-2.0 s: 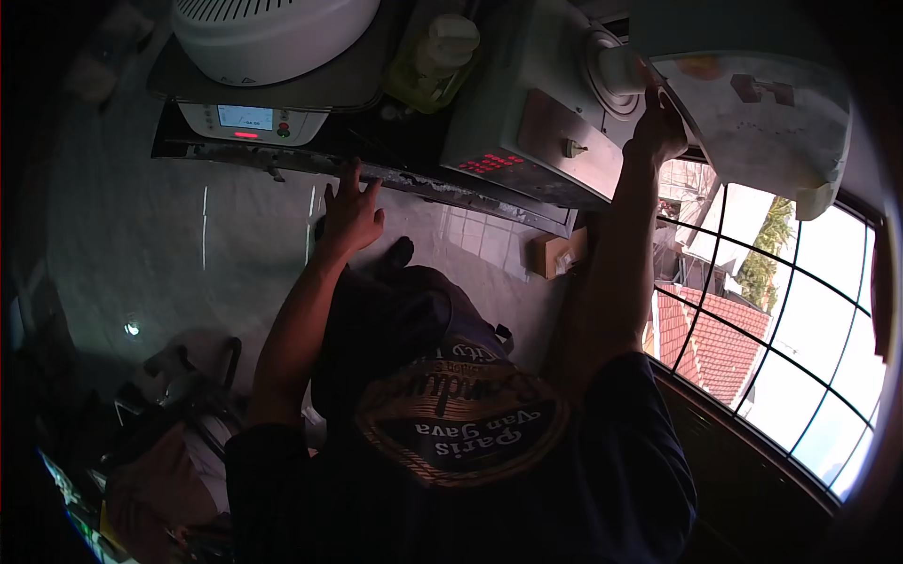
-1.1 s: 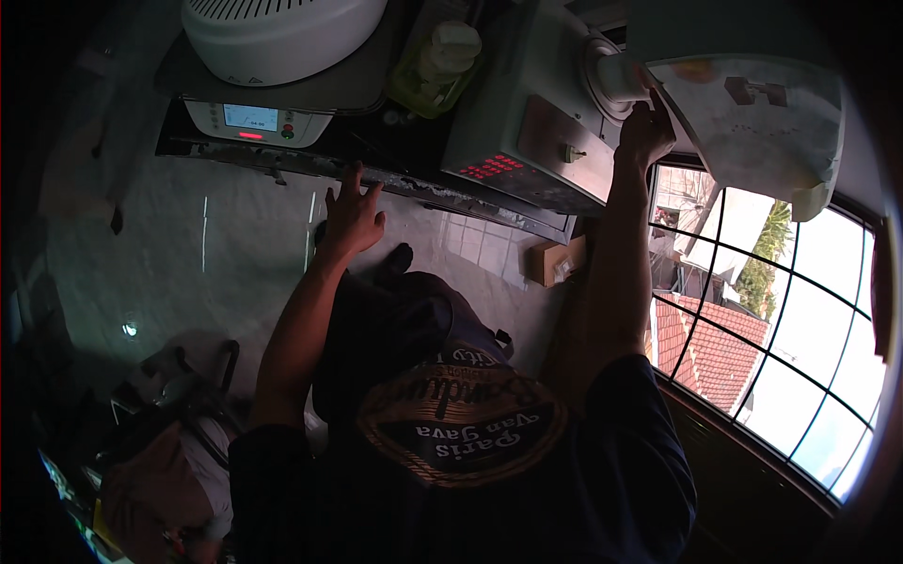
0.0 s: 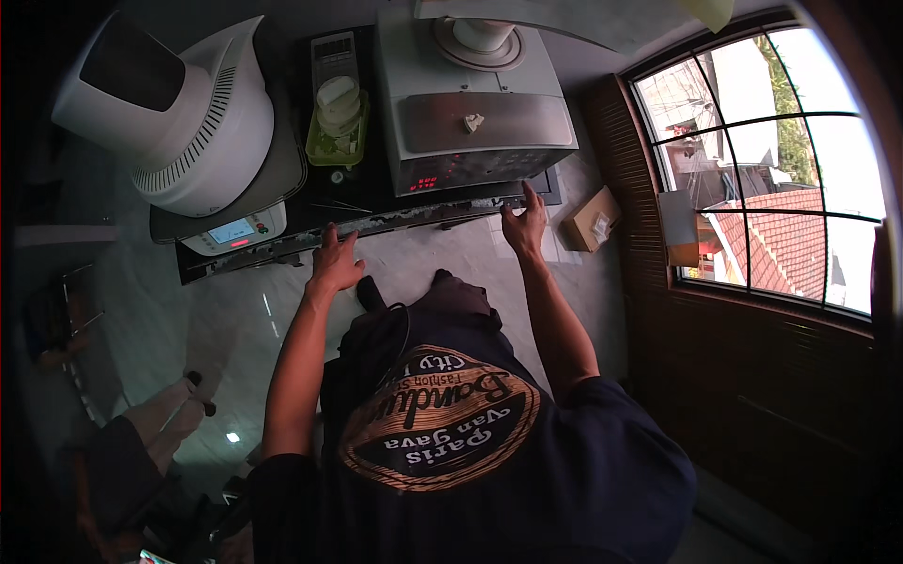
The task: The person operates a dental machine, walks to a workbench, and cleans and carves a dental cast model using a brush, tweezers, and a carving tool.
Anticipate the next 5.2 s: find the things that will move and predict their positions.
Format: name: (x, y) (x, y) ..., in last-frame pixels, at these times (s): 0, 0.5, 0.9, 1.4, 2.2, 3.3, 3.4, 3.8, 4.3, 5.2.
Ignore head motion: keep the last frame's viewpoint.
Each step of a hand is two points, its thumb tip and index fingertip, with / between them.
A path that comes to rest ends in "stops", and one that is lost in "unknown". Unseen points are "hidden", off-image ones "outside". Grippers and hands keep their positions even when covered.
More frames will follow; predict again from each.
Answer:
metal tweezers: (343, 206) (343, 206) (343, 206) (343, 206) (343, 206) (343, 206) (338, 205) (378, 218) (547, 90) (513, 35)
left hand: (362, 259)/(353, 226) (362, 256)/(346, 225) (366, 252)/(337, 223) (368, 255)/(335, 227) (399, 267)/(385, 250) (385, 255)/(363, 222) (386, 256)/(363, 222) (385, 249)/(360, 223) (402, 235)/(375, 217) (402, 237)/(373, 210)
right hand: (507, 200)/(526, 175) (511, 199)/(528, 165) (520, 211)/(522, 183) (497, 227)/(499, 201) (423, 239)/(412, 225) (358, 211)/(352, 195) (357, 211)/(351, 193) (409, 231)/(414, 222) (563, 103)/(560, 112) (526, 47)/(535, 49)

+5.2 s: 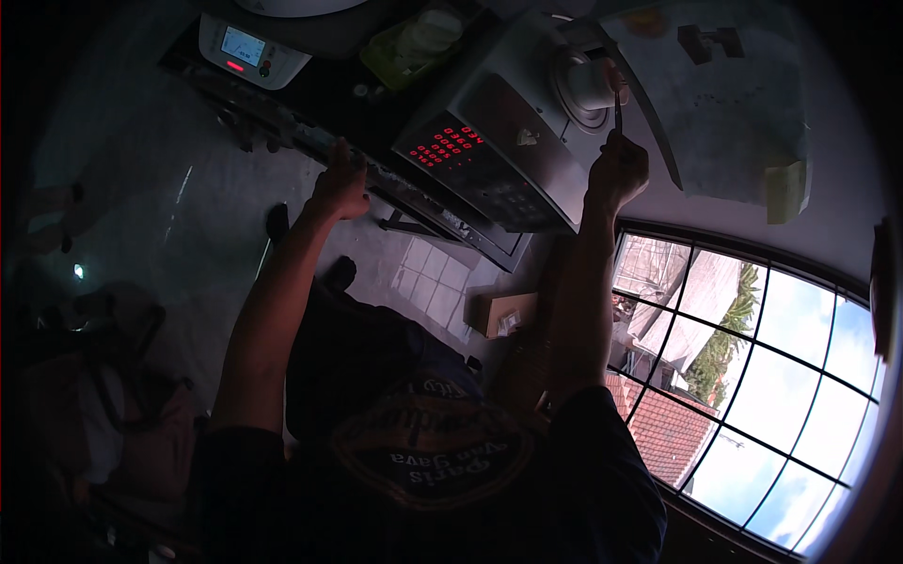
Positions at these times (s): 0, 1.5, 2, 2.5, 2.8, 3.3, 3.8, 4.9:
metal tweezers: (618, 110) (619, 113) (622, 174) (540, 243) (465, 222) (462, 213) (460, 223) (543, 196)
right hand: (613, 128)/(616, 136) (616, 128)/(616, 137) (600, 188)/(606, 183) (511, 242)/(504, 250) (460, 231)/(469, 215) (455, 223)/(464, 212) (456, 232)/(472, 213) (526, 215)/(521, 214)

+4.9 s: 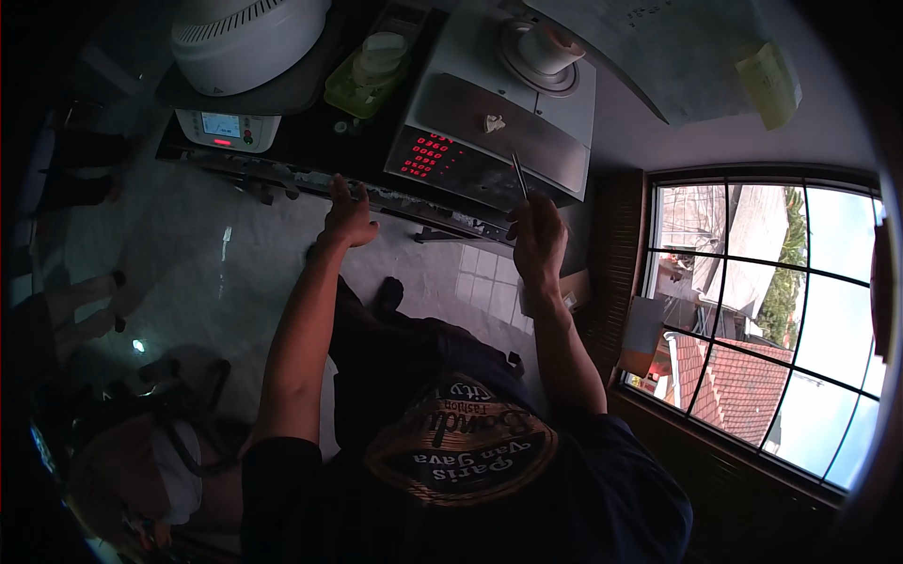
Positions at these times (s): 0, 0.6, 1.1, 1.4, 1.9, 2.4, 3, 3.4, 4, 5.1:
metal tweezers: (519, 176) (516, 163) (516, 161) (507, 196) (504, 207) (493, 228) (483, 227) stops
right hand: (522, 198)/(520, 198) (520, 183)/(522, 185) (521, 186)/(525, 185) (514, 211)/(519, 213) (513, 220)/(519, 219) (496, 227)/(499, 232) (490, 229)/(493, 234) (484, 231)/(490, 238) stops

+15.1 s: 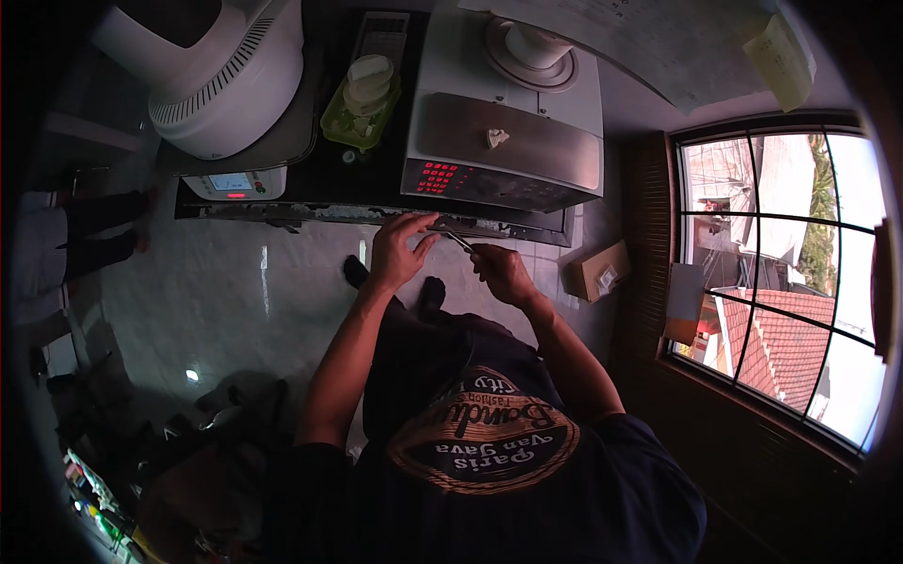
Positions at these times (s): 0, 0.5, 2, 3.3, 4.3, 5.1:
metal tweezers: (457, 240) (457, 242) (475, 240) (443, 235) (448, 234) (452, 233)
left hand: (435, 233)/(436, 210) (433, 231)/(435, 222) (386, 221)/(367, 195) (390, 214)/(369, 195) stops
right hand: (474, 253)/(474, 254) (475, 251)/(474, 247) (475, 245)/(479, 248) (440, 239)/(448, 239) (448, 238)/(455, 241) (450, 240)/(458, 239)

